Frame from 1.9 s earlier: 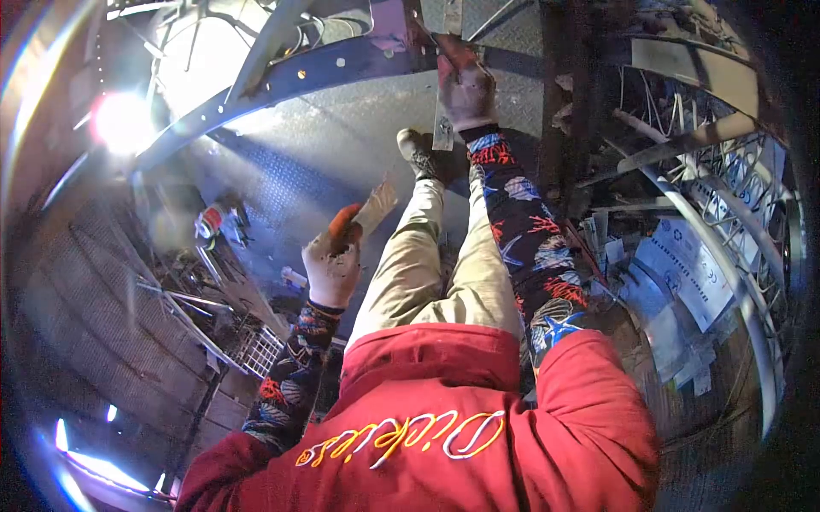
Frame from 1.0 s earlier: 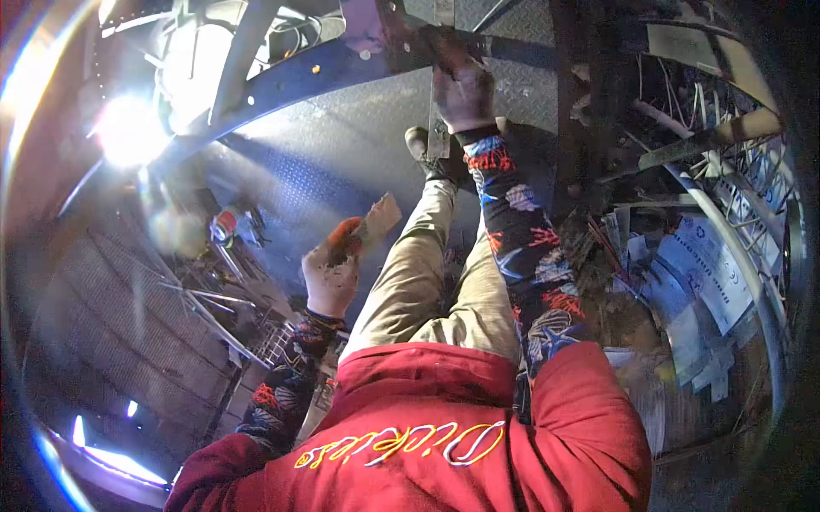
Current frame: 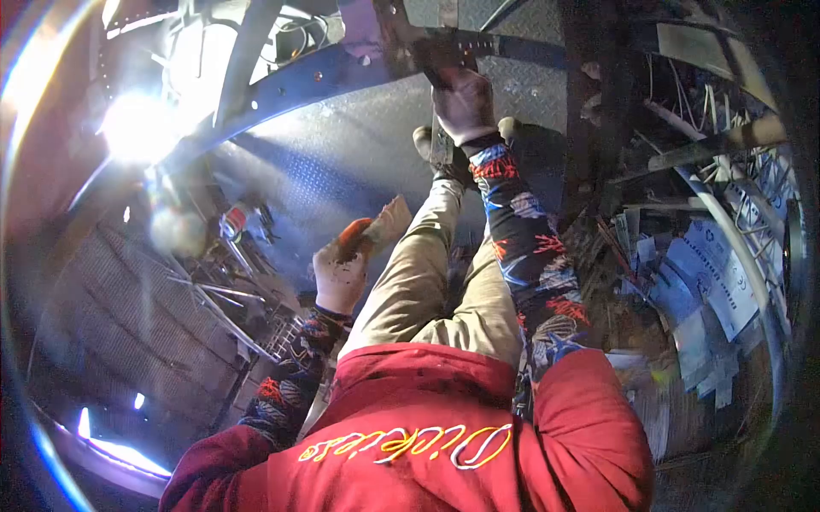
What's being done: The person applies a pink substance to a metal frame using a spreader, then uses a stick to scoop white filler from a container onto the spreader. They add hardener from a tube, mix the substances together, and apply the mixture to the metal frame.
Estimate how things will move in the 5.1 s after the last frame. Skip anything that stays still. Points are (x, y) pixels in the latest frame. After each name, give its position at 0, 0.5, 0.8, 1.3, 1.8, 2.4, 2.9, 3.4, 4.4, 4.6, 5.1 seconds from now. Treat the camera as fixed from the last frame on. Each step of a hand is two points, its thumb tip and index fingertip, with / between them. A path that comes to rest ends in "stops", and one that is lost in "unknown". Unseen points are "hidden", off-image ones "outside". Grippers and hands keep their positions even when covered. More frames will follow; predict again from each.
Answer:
rectangular metal spreader: (388, 221) (382, 222) (379, 222) (365, 217) (343, 226) (280, 222) (254, 292) (269, 333) (182, 304) (170, 294) (203, 259)
putty-smeared metal spreader: (432, 60) (442, 58) (436, 39) (464, 86) (448, 106) (382, 174) (235, 297) (229, 290) (163, 309) (171, 310) (208, 275)
left hand: (368, 239)/(368, 225) (358, 245)/(359, 226) (359, 244)/(358, 225) (344, 236)/(344, 218) (328, 246)/(324, 226) (292, 268)/(285, 238) (279, 304)/(278, 302) (278, 341)/(278, 337) (189, 316)/(188, 307) (176, 308)/(178, 297) (203, 274)/(207, 261)
right hand: (433, 78)/(423, 61) (445, 80)/(437, 65) (445, 64)/(445, 46) (473, 115)/(469, 96) (438, 119)/(439, 96) (428, 196)/(407, 174) (255, 312)/(260, 301) (225, 302)/(220, 269) (165, 311)/(163, 307) (175, 311)/(167, 307) (213, 284)/(204, 268)

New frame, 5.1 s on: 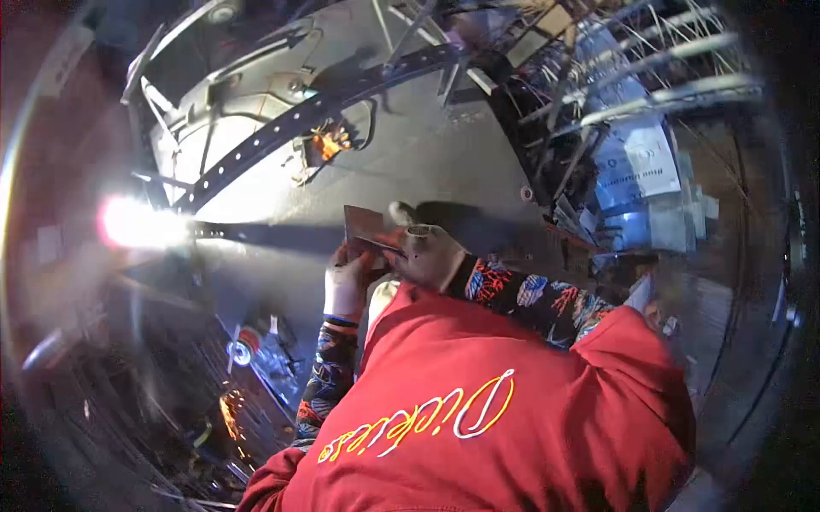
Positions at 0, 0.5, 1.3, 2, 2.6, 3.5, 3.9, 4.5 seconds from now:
rectangular metal spreader: (365, 228) (421, 181) (576, 96) (587, 70) (604, 74) (615, 59) (613, 58) (619, 53)
putty-smeared metal spreader: (381, 244) (429, 212) (609, 98) (596, 73) (615, 78) (640, 80) (649, 81) (638, 74)
left hand: (366, 255)/(367, 236) (416, 206)/(419, 202) (572, 103)/(573, 98) (581, 73)/(582, 73) (600, 76)/(602, 74) (609, 60)/(610, 63) (608, 61)/(615, 69) (627, 68)/(626, 71)
right hand: (391, 257)/(374, 235) (431, 226)/(427, 204) (610, 112)/(612, 107) (601, 81)/(601, 74) (620, 90)/(621, 82) (647, 97)/(646, 89) (646, 82)/(650, 78) (637, 81)/(642, 67)

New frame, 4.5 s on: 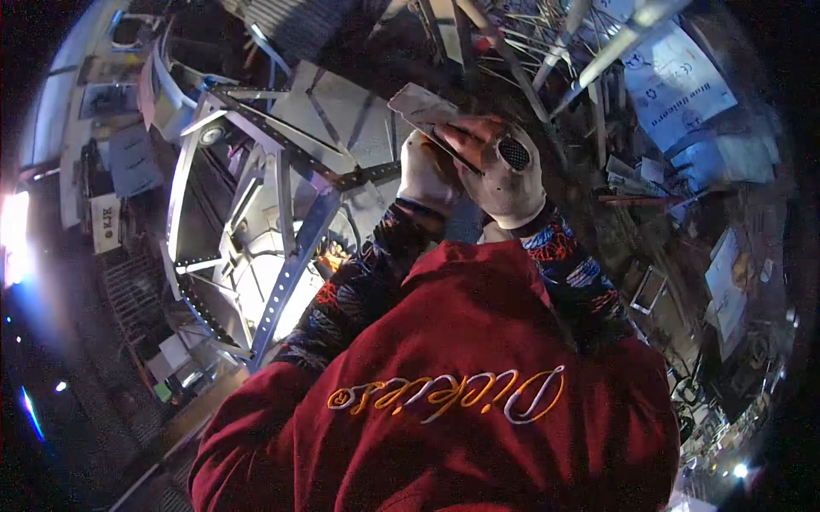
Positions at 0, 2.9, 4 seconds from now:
rectangular metal spreader: (420, 109) (466, 100) (454, 133)
putty-smeared metal spreader: (455, 148) (489, 91) (464, 124)
left hand: (450, 129)/(464, 120) (474, 141)/(483, 141) (434, 149)/(433, 142)
right hand: (467, 156)/(446, 129) (504, 115)/(494, 116) (491, 161)/(490, 156)

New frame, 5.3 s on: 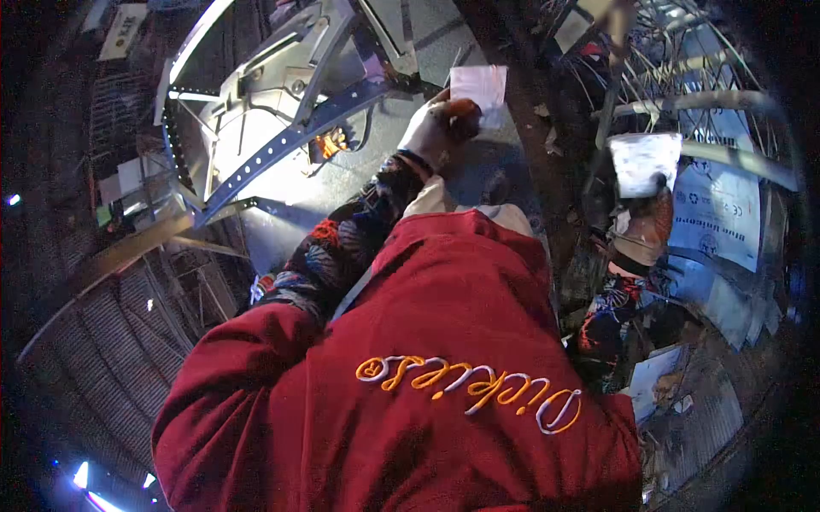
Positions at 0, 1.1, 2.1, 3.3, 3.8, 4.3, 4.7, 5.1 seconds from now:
rectangular metal spreader: (478, 95) (505, 131) (524, 119) (557, 131) (555, 124) (552, 135) (565, 156) (579, 134)
putty-smeared metal spreader: (643, 164) (549, 135) (531, 156) (558, 175) (541, 149) (561, 141) (594, 133) (595, 159)
left hand: (462, 103)/(469, 93) (492, 157)/(501, 149) (507, 150)/(515, 143) (535, 165)/(542, 155) (536, 148)/(544, 139) (540, 150)/(548, 136) (542, 170)/(549, 162) (533, 128)/(574, 122)
right hand: (652, 187)/(643, 169) (549, 141)/(546, 126) (546, 159)/(546, 138) (590, 198)/(578, 167) (588, 165)/(581, 149) (611, 166)/(603, 156) (611, 144)/(614, 134) (595, 172)/(588, 157)

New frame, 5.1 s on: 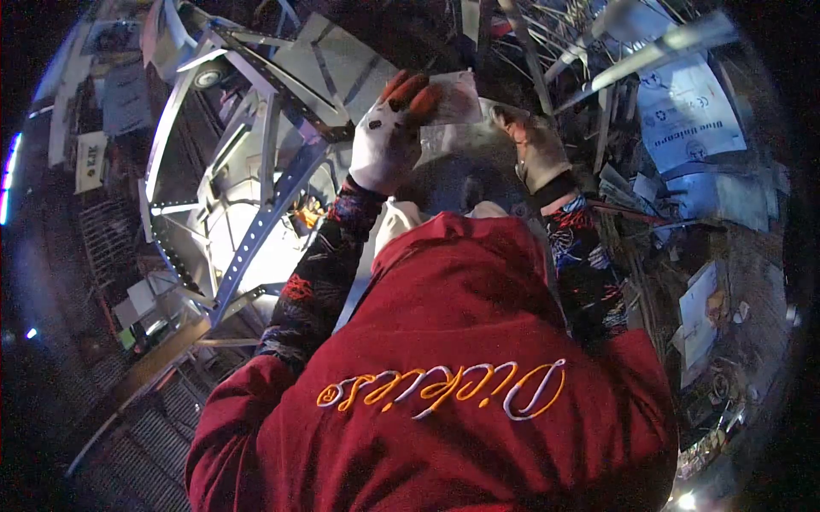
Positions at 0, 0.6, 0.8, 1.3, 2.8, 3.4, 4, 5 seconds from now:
rectangular metal spreader: (450, 99) (447, 111) (421, 94) (428, 106) (486, 97) (497, 56) (483, 71) (426, 121)
putty-smeared metal spreader: (502, 115) (481, 144) (505, 93) (448, 97) (525, 100) (524, 96) (552, 98) (527, 86)
left hand: (411, 117)/(436, 91) (404, 125)/(409, 108) (391, 100)/(394, 86) (414, 116)/(407, 91) (454, 111)/(457, 92) (482, 59)/(482, 47) (461, 75)/(469, 57) (406, 124)/(403, 108)
right hand: (508, 126)/(496, 117) (508, 131)/(499, 122) (504, 99)/(511, 91) (465, 125)/(458, 98) (558, 108)/(544, 106) (554, 115)/(537, 121) (555, 108)/(562, 109) (549, 122)/(560, 96)

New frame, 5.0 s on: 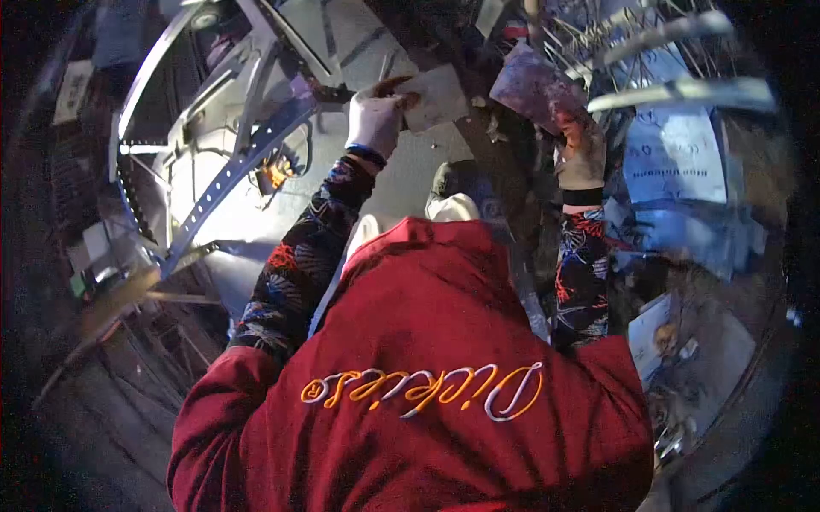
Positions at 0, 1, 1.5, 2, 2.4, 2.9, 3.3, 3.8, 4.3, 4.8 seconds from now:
rectangular metal spreader: (433, 97) (235, 242) (216, 308) (232, 374) (249, 382) (270, 415) (277, 418) (282, 402) (281, 396) (263, 387)
putty-smeared metal spreader: (537, 90) (322, 262) (211, 239) (192, 310) (212, 352) (230, 376) (249, 375) (272, 366) (285, 337) hidden
left hand: (413, 96)/(412, 80) (231, 265)/(224, 251) (219, 322)/(214, 313) (243, 381)/(242, 377) (260, 385)/(257, 382) (278, 419)/(281, 417) (287, 426)/(283, 419) (286, 406)/(286, 402) (287, 403)/(286, 397) (269, 396)/(272, 391)
right hand: (549, 129)/(567, 107) (342, 266)/(347, 256) (218, 248)/(219, 234) (190, 312)/(189, 298) (206, 350)/(208, 338) (220, 375)/(221, 367) (241, 375)/(242, 366) (270, 366)/(269, 358) (286, 334)/(285, 333) (225, 348)/(212, 339)

